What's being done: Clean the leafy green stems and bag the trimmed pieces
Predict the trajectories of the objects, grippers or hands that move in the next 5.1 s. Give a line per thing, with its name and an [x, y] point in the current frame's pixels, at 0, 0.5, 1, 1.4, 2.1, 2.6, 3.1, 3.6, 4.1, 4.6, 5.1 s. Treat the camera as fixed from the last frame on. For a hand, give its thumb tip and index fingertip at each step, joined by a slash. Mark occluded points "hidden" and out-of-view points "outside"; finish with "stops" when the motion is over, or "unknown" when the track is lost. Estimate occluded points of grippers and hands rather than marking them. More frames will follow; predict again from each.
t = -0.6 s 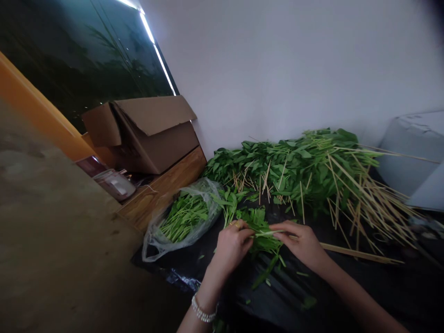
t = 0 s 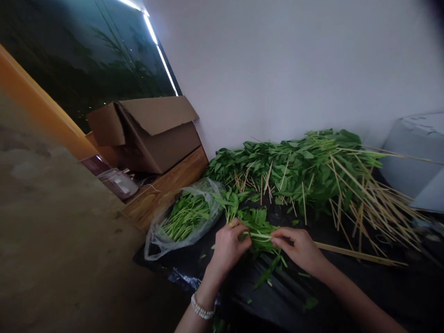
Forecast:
leafy green stem: [258, 236] [253, 235] [265, 236] [264, 236] [265, 238] [262, 244] [254, 265] [252, 280] [252, 221] [251, 225] [251, 225]
left hand: [246, 235]/[250, 234] [226, 212]/[229, 215] [262, 238]/[264, 234] [255, 240]/[257, 244] [267, 242]/[266, 245] [266, 247]/[266, 258] [271, 257]/[266, 270] [255, 247]/[252, 258] [252, 206]/[257, 209] [232, 225]/[235, 218] [224, 232]/[222, 233]
right hand: [272, 239]/[269, 242] [275, 235]/[271, 238] [274, 236]/[269, 238] [273, 238]/[269, 239] [273, 243]/[268, 246] [269, 247]/[268, 257] [270, 257]/[269, 266] [276, 256]/[277, 267] [305, 212]/[298, 210] [293, 218]/[288, 215] [281, 226]/[276, 226]

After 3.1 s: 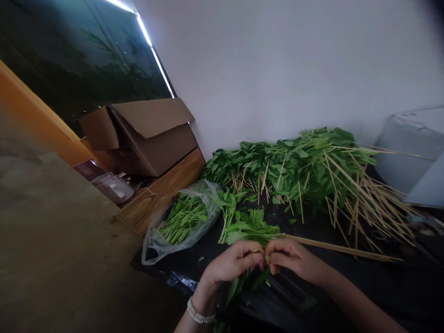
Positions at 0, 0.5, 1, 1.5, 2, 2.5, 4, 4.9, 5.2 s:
leafy green stem: [251, 266] [248, 282] [247, 222] [248, 226] [248, 226] [248, 226] hidden hidden hidden
leafy green stem: [226, 209] [226, 209] [226, 209] [226, 209] [224, 212] [206, 192] [261, 226] [258, 220] [255, 222]
left hand: [267, 258]/[263, 271] [250, 249]/[249, 260] [247, 207]/[253, 209] [229, 226]/[232, 220] [222, 234]/[220, 235] [200, 210]/[194, 210] [249, 228]/[251, 223] [209, 211]/[212, 212] [233, 222]/[231, 219]
right hand: [267, 258]/[266, 267] [272, 257]/[273, 268] [300, 211]/[294, 210] [289, 218]/[284, 215] [278, 226]/[273, 226] [271, 266]/[263, 266] [282, 234]/[275, 235] [284, 221]/[280, 217] [280, 225]/[277, 219]

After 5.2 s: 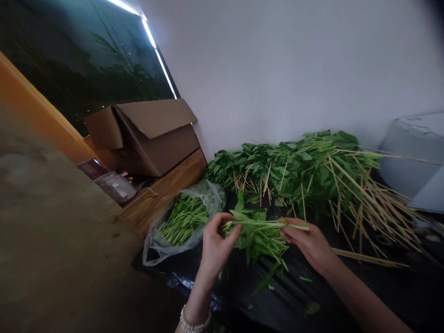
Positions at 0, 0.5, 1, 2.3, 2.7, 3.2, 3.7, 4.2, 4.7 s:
leafy green stem: [260, 224] [265, 233] [260, 236] [264, 239] [257, 232] [255, 247] [261, 245] [258, 247] [256, 229]
left hand: [236, 223]/[234, 221] [254, 236]/[257, 234] [240, 230]/[246, 232] [251, 241]/[257, 243] [224, 219]/[227, 223] [228, 214]/[233, 220] [262, 251]/[267, 251] [249, 245]/[253, 250] [207, 212]/[210, 216]
right hand: [284, 228]/[280, 221] [277, 236]/[272, 231] [279, 231]/[272, 229] [274, 238]/[270, 236] [280, 233]/[277, 231] [273, 242]/[272, 240] [271, 246]/[270, 245] [268, 249]/[267, 252] [282, 226]/[281, 227]

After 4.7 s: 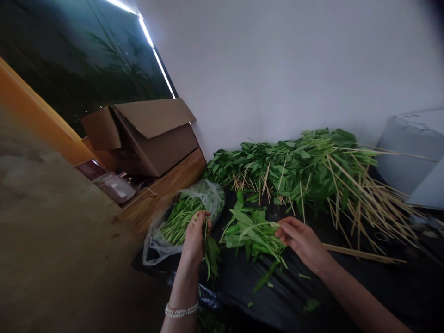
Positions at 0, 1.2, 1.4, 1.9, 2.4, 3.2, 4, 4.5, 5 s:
leafy green stem: [255, 228] [259, 240] [259, 243] [237, 254] hidden hidden hidden hidden hidden
leafy green stem: [237, 206] [237, 206] [237, 206] [237, 206] [237, 206] [234, 210] [270, 224] stops
left hand: [206, 212]/[209, 215] [260, 242]/[259, 246] [261, 244]/[262, 250] [241, 222]/[244, 231] [282, 236]/[277, 212] [218, 230]/[218, 230] [275, 258]/[285, 248] [262, 240]/[256, 224] [209, 228]/[214, 225]
right hand: [281, 224]/[280, 225] [270, 247]/[262, 244] [272, 248]/[266, 251] [270, 236]/[271, 253] [261, 285]/[254, 291] [264, 290]/[254, 295] [275, 240]/[267, 228] [283, 232]/[271, 229] [286, 226]/[277, 220]

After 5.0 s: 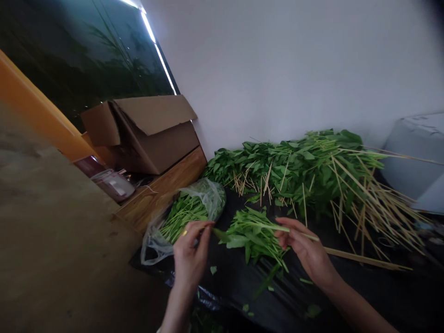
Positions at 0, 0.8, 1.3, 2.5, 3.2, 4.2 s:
leafy green stem: [271, 228] [266, 238] [260, 241] [256, 239] [264, 247] [253, 245]
long narrow green leaf: [221, 234] [183, 268] stops
left hand: [210, 229]/[214, 226] [245, 238]/[250, 235] [216, 224]/[219, 227] [218, 221]/[219, 225] [259, 247]/[262, 248] [234, 221]/[238, 227]
right hand: [289, 229]/[279, 223] [286, 233]/[281, 236] [278, 239]/[275, 240] [274, 239]/[272, 239] [272, 242]/[268, 241] [273, 251]/[263, 246]

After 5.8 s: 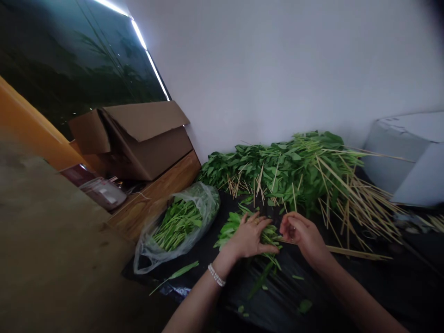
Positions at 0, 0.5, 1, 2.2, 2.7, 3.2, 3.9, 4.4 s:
small pile of trimmed greens: [250, 234] [254, 231] [241, 217] [237, 225] stops
handful of leafy green stems: hidden hidden hidden [173, 232] [171, 234] [167, 223] [170, 217] [71, 203]
left hand: [280, 252]/[276, 221] [251, 246]/[266, 215] [245, 224]/[245, 196] [166, 246]/[166, 245] [171, 246]/[163, 241] [161, 219]/[158, 217] [160, 209]/[163, 211] [76, 203]/[75, 201]
right hand: [286, 218]/[284, 224] [286, 217]/[285, 224] [286, 217]/[283, 221] [263, 259]/[259, 262] [263, 258]/[259, 260] [263, 254]/[260, 256] [262, 254]/[259, 257] [261, 255]/[259, 259]

